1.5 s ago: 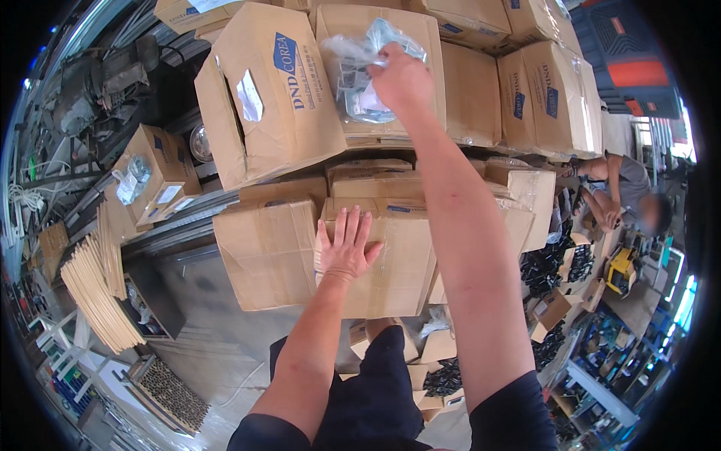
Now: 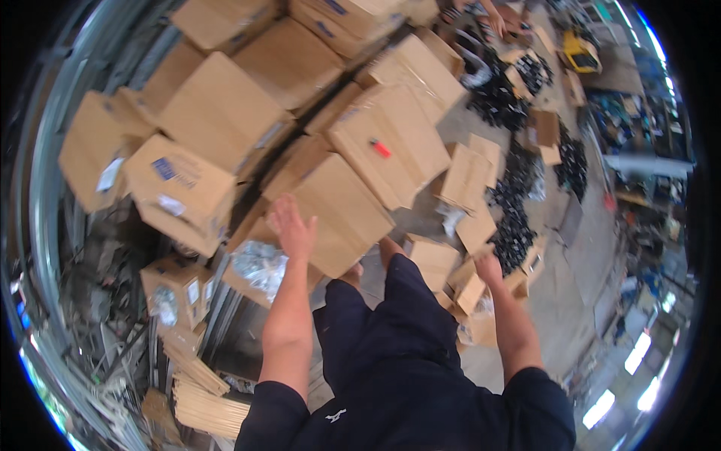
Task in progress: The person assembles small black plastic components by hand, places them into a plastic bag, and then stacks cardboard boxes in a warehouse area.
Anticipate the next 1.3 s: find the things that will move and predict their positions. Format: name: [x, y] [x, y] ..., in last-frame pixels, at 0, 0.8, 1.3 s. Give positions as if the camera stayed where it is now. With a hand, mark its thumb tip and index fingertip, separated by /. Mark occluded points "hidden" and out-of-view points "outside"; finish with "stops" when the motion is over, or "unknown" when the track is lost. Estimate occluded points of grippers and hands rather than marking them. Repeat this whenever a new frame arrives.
DND Korea cardboard box with loose flaps: [180, 194] [175, 201] [175, 211]
left hand: [295, 219]/[272, 199] [186, 206]/[158, 212] [184, 212]/[157, 217]
right hand: [459, 255]/[464, 256] [234, 106]/[231, 90] [187, 87]/[189, 69]

